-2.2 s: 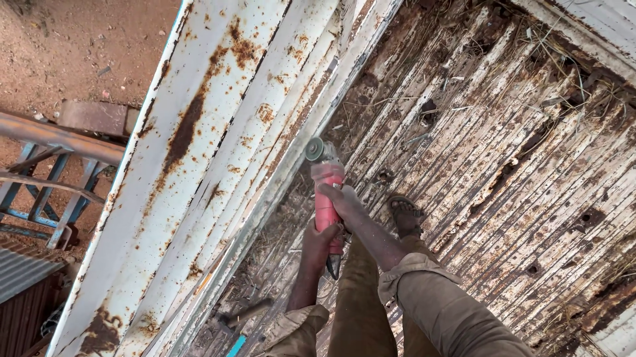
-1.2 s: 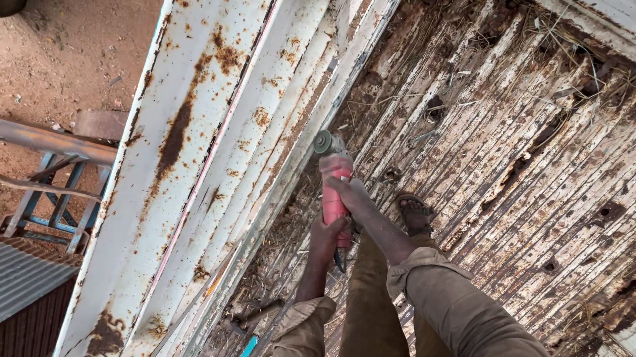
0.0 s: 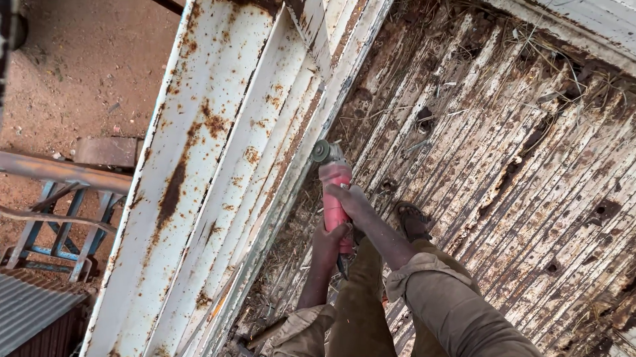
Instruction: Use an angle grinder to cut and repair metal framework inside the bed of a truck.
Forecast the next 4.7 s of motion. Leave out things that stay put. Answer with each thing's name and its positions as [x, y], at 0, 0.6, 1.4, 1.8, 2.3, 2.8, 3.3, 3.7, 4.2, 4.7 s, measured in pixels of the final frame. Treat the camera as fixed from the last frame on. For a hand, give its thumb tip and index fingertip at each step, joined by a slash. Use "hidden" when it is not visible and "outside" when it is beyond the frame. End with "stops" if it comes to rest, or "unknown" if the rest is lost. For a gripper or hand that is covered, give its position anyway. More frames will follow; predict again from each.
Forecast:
red angle grinder: [335, 198] [338, 194] [337, 192] [338, 191] [336, 192] [336, 192] [334, 191] [328, 195] [335, 191] [351, 170]
left hand: [346, 226]/[344, 219] [349, 223]/[346, 218] [345, 222]/[344, 217] [345, 221]/[344, 215] [344, 224]/[345, 220] [343, 223]/[341, 214] [343, 222]/[342, 216] [336, 227]/[337, 221] [343, 222]/[342, 215] [359, 202]/[357, 195]
right hand: [328, 190]/[331, 196] [332, 188]/[332, 196] [330, 184]/[331, 191] [331, 184]/[332, 189] [330, 184]/[330, 190] [328, 186]/[330, 191] [326, 184]/[327, 189] [320, 191]/[323, 195] [327, 183]/[328, 187] [347, 156]/[345, 169]

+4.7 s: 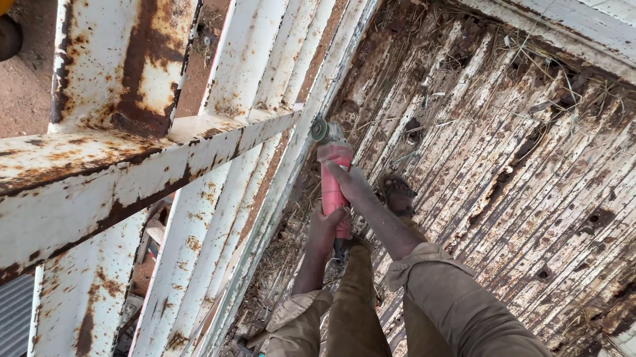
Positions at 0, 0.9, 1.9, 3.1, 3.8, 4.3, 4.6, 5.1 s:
red angle grinder: [335, 178] [339, 167] [341, 173] [342, 171] [351, 151] [345, 146] [374, 179] [402, 257]
left hand: [344, 211]/[342, 204] [351, 196]/[346, 193] [349, 202]/[345, 192] [354, 200]/[353, 195] [361, 177]/[361, 173] [359, 173]/[354, 173] [406, 226]/[368, 190] [434, 297]/[413, 270]
right hand: [330, 165]/[330, 178] [335, 152]/[333, 166] [337, 156]/[339, 170] [340, 155]/[344, 166] [346, 135]/[349, 151] [340, 135]/[342, 148] [371, 164]/[366, 175] [389, 239]/[391, 250]

